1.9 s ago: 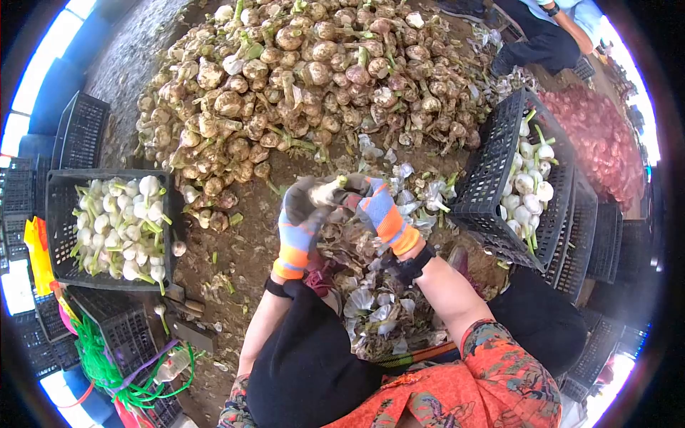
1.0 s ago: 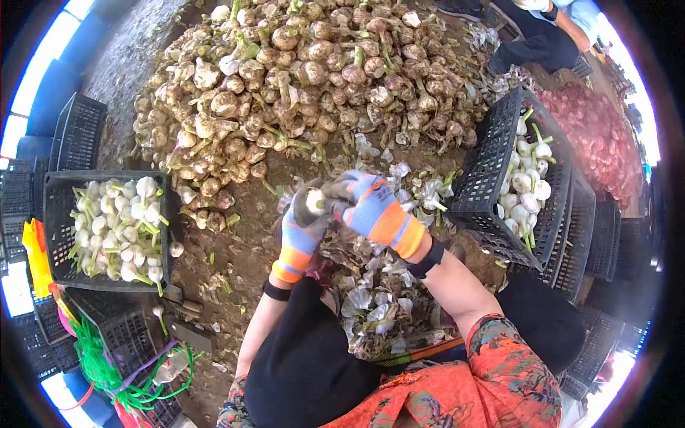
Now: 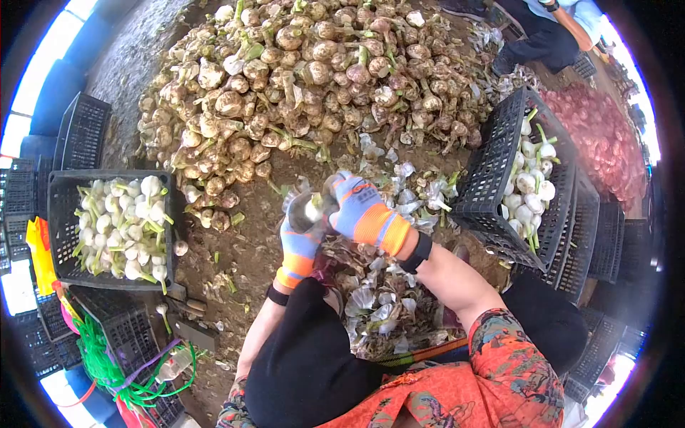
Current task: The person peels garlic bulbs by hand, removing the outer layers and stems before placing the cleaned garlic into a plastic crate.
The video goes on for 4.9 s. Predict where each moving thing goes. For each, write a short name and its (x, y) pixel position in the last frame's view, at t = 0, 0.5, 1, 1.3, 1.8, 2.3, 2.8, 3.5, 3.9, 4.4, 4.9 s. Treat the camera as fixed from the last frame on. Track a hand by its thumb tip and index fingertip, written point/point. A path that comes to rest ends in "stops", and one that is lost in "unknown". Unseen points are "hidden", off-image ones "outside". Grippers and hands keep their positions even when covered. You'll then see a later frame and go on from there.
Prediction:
garlic bulb with green stem: (314, 209) (310, 208) (321, 212) (301, 206) (279, 195) hidden hidden hidden hidden hidden hidden
garlic bulb with green stem: hidden hidden hidden hidden hidden (306, 188) (319, 193) (319, 197) (311, 206) stops
left hand: (327, 216)/(308, 191) (324, 214)/(303, 187) (322, 217)/(310, 187) (292, 209)/(294, 189) (269, 195)/(282, 175) (296, 191)/(303, 186) (329, 207)/(304, 173) (321, 208)/(310, 183) (315, 213)/(311, 186) (330, 218)/(313, 183) (329, 217)/(311, 188)
right hand: (329, 208)/(334, 192) (325, 215)/(329, 198) (351, 183)/(357, 170) (353, 190)/(353, 175) (343, 189)/(348, 176) (315, 200)/(303, 180) (336, 187)/(332, 173) (340, 194)/(334, 180) (363, 180)/(358, 165) (344, 196)/(338, 189) (341, 201)/(340, 193)

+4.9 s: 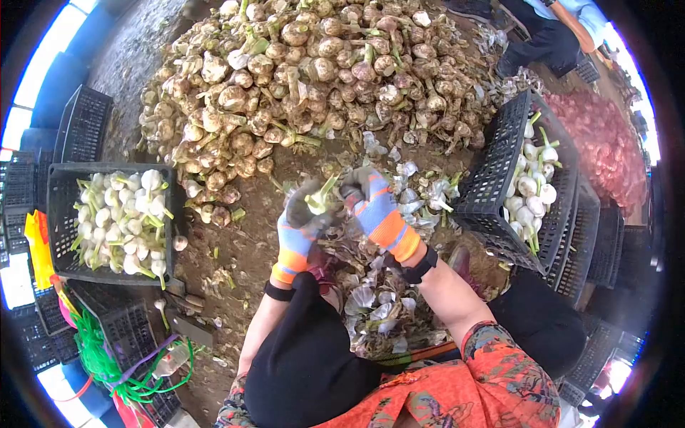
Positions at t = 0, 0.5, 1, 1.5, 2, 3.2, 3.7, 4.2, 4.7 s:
garlic bulb with green stem: (318, 202) (321, 203) (313, 207) (319, 212) (303, 198) hidden hidden hidden hidden
large garlic bulb with green stem: (332, 169) (332, 169) (332, 169) (332, 169) (332, 169) (327, 194) (325, 191) (322, 197) (320, 198)
left hand: (332, 215)/(314, 185) (333, 217)/(314, 190) (324, 212)/(309, 184) (329, 217)/(317, 198) (295, 202)/(295, 192) (331, 207)/(314, 182) (326, 206)/(314, 177) (328, 205)/(317, 179) (323, 207)/(320, 183)
right hand: (344, 199)/(344, 191) (348, 199)/(349, 182) (341, 208)/(334, 195) (337, 215)/(333, 197) (361, 184)/(362, 173) (343, 191)/(337, 180) (348, 195)/(346, 175) (349, 199)/(340, 179) (342, 212)/(338, 197)

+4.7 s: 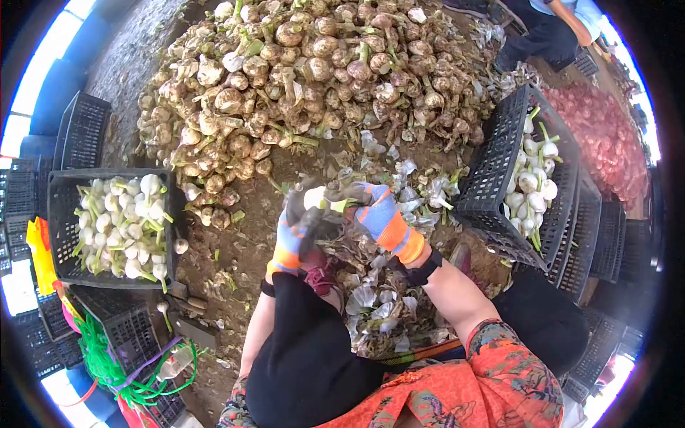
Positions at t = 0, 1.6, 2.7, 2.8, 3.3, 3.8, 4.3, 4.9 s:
large garlic bulb with green stem: (317, 199) (440, 186) hidden hidden hidden hidden hidden hidden
garlic bulb with long green stem: hidden hidden (328, 188) (327, 190) (327, 186) (327, 191) (325, 206) (327, 197)
left hand: (320, 208)/(317, 184) (378, 242)/(388, 192) (340, 203)/(315, 172) (337, 204)/(313, 174) (325, 196)/(314, 174) (333, 197)/(329, 177) (347, 216)/(321, 171) (337, 211)/(320, 174)
right hand: (340, 212)/(335, 198) (340, 150)/(345, 133) (351, 188)/(346, 176) (346, 192)/(344, 183) (349, 191)/(349, 177) (347, 195)/(346, 179) (357, 197)/(348, 181) (351, 204)/(343, 183)

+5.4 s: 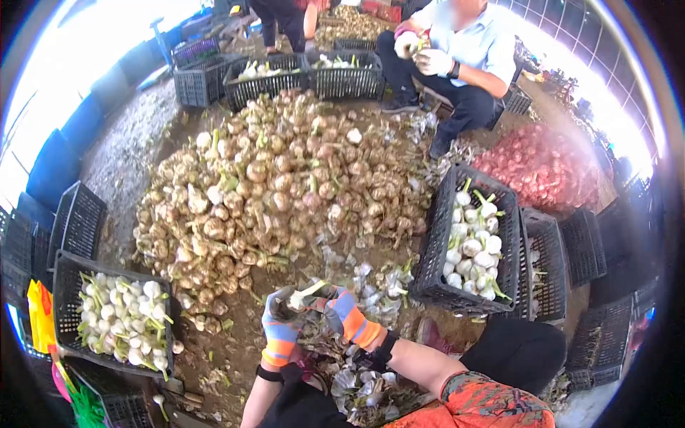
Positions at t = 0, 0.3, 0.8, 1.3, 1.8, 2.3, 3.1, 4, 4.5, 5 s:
garlic bulb with long green stem: (298, 300) (328, 294) (504, 329) (444, 352) (430, 372) (422, 357) (425, 381) (436, 378) (403, 364) (398, 361)
left hand: (314, 311)/(289, 288) (350, 324)/(324, 271) (493, 353)/(490, 301) (449, 365)/(452, 328) (434, 378)/(424, 335) (424, 374)/(410, 345) (407, 393)/(412, 370) (415, 396)/(423, 366) (424, 373)/(418, 350) (373, 373)/(387, 340)
right hand: (315, 301)/(307, 291) (354, 295)/(346, 271) (516, 332)/(531, 320) (470, 318)/(463, 306) (444, 374)/(438, 362) (455, 323)/(451, 303) (437, 309)/(438, 294) (432, 327)/(431, 309) (422, 358)/(426, 330) (409, 327)/(401, 304)

